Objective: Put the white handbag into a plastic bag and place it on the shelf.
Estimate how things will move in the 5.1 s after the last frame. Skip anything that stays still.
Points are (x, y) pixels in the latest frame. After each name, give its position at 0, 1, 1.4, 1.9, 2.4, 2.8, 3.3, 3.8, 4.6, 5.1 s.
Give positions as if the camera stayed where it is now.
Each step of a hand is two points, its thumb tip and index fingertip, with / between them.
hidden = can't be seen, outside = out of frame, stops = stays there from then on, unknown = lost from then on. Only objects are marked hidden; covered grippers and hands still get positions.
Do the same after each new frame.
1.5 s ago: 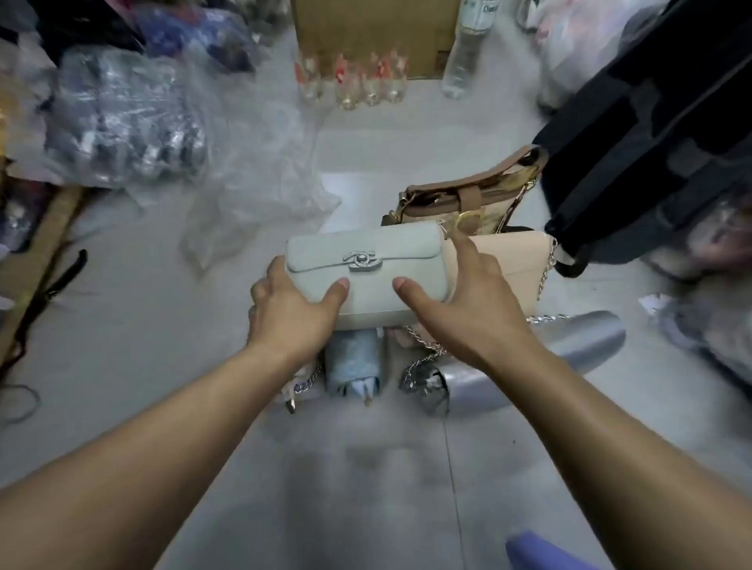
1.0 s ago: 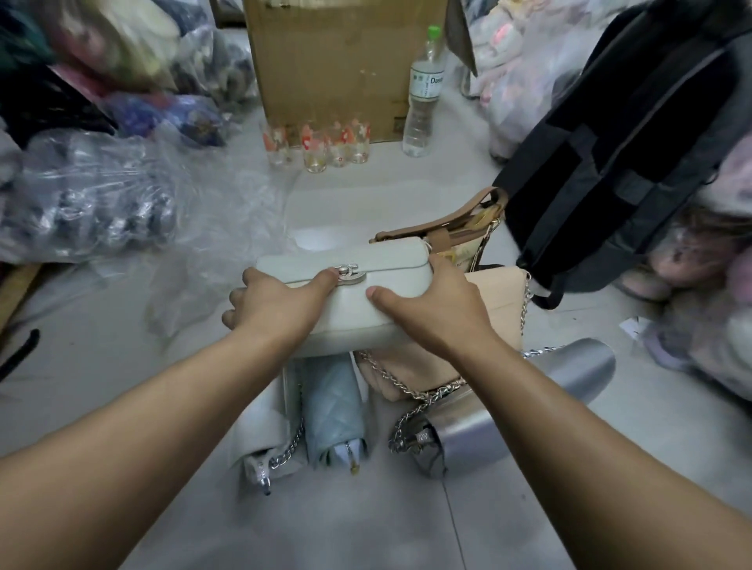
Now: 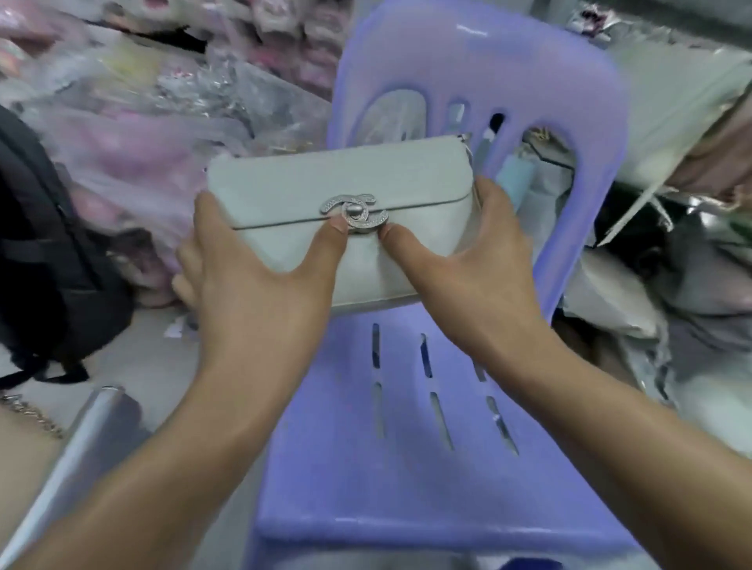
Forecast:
off-white handbag with silver logo clasp: (343, 223) (470, 382) stops
clear plastic bag: hidden outside outside outside outside outside outside (558, 320) (469, 188) (415, 250)
left hand: (347, 214)/(242, 190) (689, 437)/(677, 406) outside outside outside outside outside (506, 291)/(472, 277) (518, 238)/(501, 249) (332, 203)/(384, 160)
right hand: (387, 221)/(440, 190) (640, 410)/(649, 398) outside outside outside outside outside (624, 282)/(634, 263) (510, 215)/(479, 205) (483, 259)/(448, 237)

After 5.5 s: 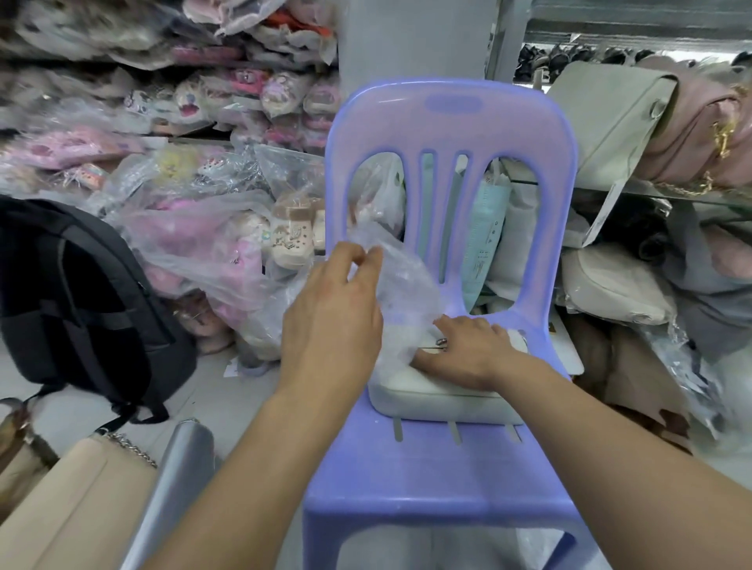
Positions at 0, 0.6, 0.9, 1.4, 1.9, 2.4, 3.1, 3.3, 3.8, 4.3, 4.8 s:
off-white handbag with silver logo clasp: (449, 378) (472, 396) (472, 390) (484, 400) (463, 390) (488, 371) (474, 348) (458, 329) (446, 337) (454, 337) (453, 342)
clear plastic bag: (382, 294) (329, 306) (322, 299) (324, 256) (369, 236) (353, 227) (366, 240) (374, 234) (397, 216) (410, 220) (408, 225)
left hand: (363, 302)/(370, 245) (380, 353)/(344, 299) (367, 347)/(318, 300) (345, 301)/(299, 257) (344, 268)/(387, 239) (321, 322)/(374, 251) (380, 299)/(375, 301) (355, 267)/(359, 319) (441, 309)/(396, 261) (406, 251)/(384, 231) (341, 253)/(352, 254)
right hand: (401, 346)/(426, 323) (420, 341)/(452, 342) (417, 344)/(454, 345) (436, 378)/(458, 341) (427, 334)/(462, 255) (469, 293)/(471, 255) (473, 282)/(482, 254) (470, 273)/(492, 270) (466, 301)/(484, 289) (494, 337)/(495, 312) (478, 291)/(469, 262)

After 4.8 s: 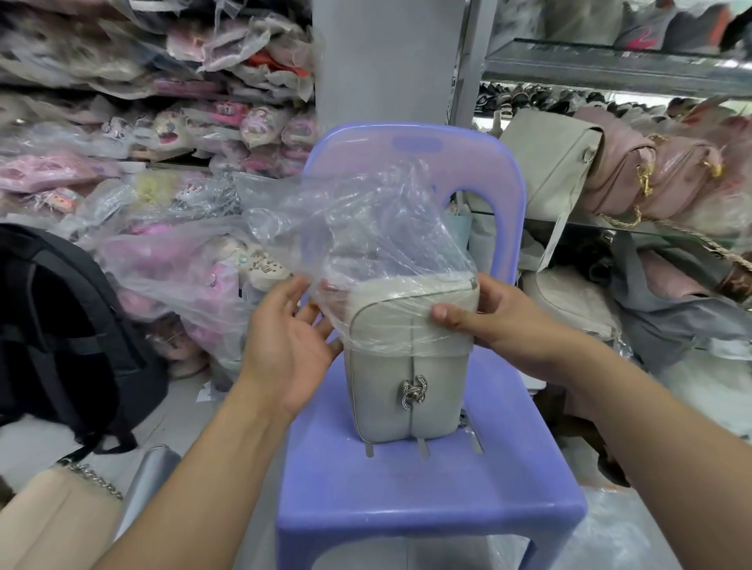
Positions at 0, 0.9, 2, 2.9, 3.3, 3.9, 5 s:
off-white handbag with silver logo clasp: (410, 358) (407, 358) (406, 355) (402, 349) (416, 294) (411, 349) (403, 352)
clear plastic bag: (376, 253) (377, 272) (393, 322) (405, 357) (415, 306) (423, 329) (413, 295)
left hand: (313, 279)/(323, 280) (370, 311)/(336, 258) (402, 391)/(382, 354) (410, 404)/(369, 354) (400, 272)/(364, 280) (389, 236)/(380, 294) (309, 145)/(341, 168)
right hand: (436, 313)/(430, 287) (439, 388)/(436, 321) (437, 299)/(457, 255) (429, 399)/(429, 365) (456, 265)/(459, 282) (449, 233)/(465, 242) (481, 187)/(473, 190)

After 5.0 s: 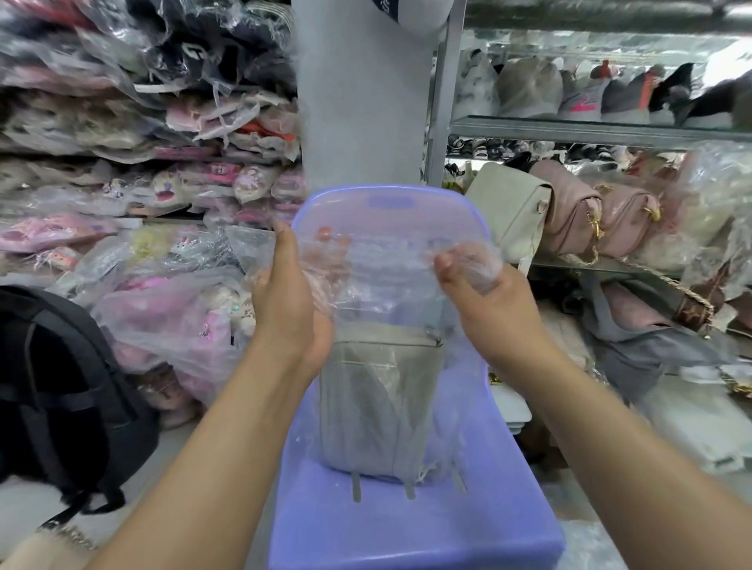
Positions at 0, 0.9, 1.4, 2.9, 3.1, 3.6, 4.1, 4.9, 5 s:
off-white handbag with silver logo clasp: (378, 400) (371, 407) (390, 418) (374, 417) (373, 417) (377, 413) (377, 409) (418, 322) (448, 315)
clear plastic bag: (385, 347) (374, 373) (401, 391) (380, 394) (380, 393) (384, 398) (386, 395) (412, 322) (442, 315)
left hand: (290, 223)/(321, 235) (331, 272)/(335, 272) (416, 300)/(413, 279) (399, 278)/(406, 294) (380, 283)/(380, 284) (331, 301)/(329, 301) (354, 302)/(339, 305) (473, 363)/(508, 313) (516, 366)/(539, 299)
right hand: (434, 256)/(431, 255) (430, 257)/(427, 262) (362, 286)/(373, 309) (403, 296)/(417, 288) (395, 300)/(402, 294) (439, 328)/(445, 338) (438, 320)/(446, 335) (470, 309)/(453, 319) (501, 316)/(480, 319)

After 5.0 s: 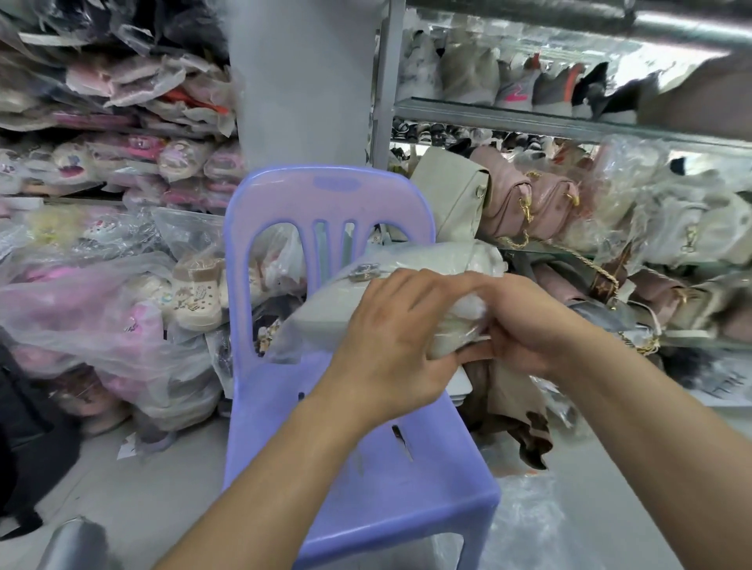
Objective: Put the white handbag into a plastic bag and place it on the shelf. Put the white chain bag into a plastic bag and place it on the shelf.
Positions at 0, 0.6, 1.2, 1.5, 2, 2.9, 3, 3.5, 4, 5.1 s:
off-white handbag with silver logo clasp: (394, 296) (705, 149) outside outside outside outside outside outside hidden hidden
clear plastic bag: (388, 296) (720, 145) outside outside outside outside outside outside hidden hidden
left hand: (458, 342)/(478, 278) (657, 169)/(550, 162) outside outside outside/(732, 68) (722, 102)/(722, 75) (727, 98)/(730, 80) (694, 175)/(699, 166) (512, 308)/(519, 299) outside
right hand: (445, 295)/(425, 299) outside outside outside outside outside outside (729, 178)/(729, 191) (536, 278)/(538, 294) outside

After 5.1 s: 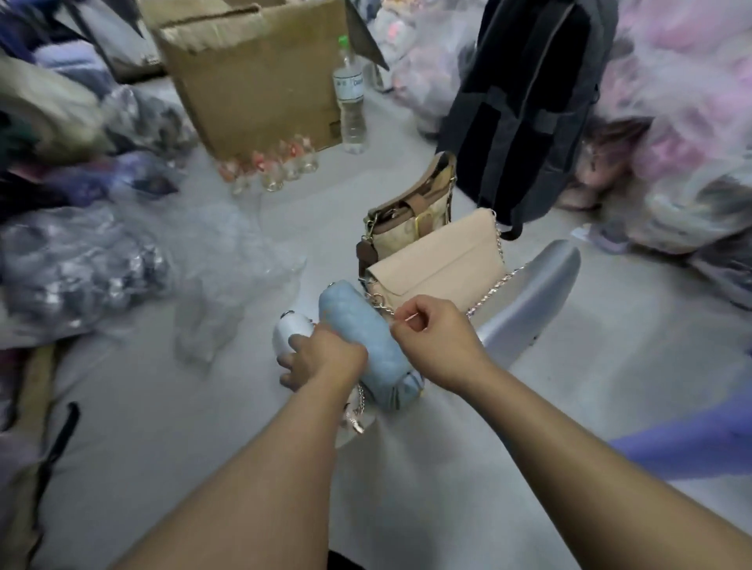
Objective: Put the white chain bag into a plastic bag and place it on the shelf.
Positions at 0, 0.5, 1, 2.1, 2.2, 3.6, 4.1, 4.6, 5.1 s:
white chain bag: (315, 367) (311, 371) (287, 354) outside hidden outside outside outside outside
left hand: (344, 347)/(337, 337) (333, 388)/(287, 370) (337, 353)/(318, 365) outside unknown
right hand: (398, 324)/(394, 326) (339, 369)/(327, 375) (313, 327)/(300, 373) outside unknown

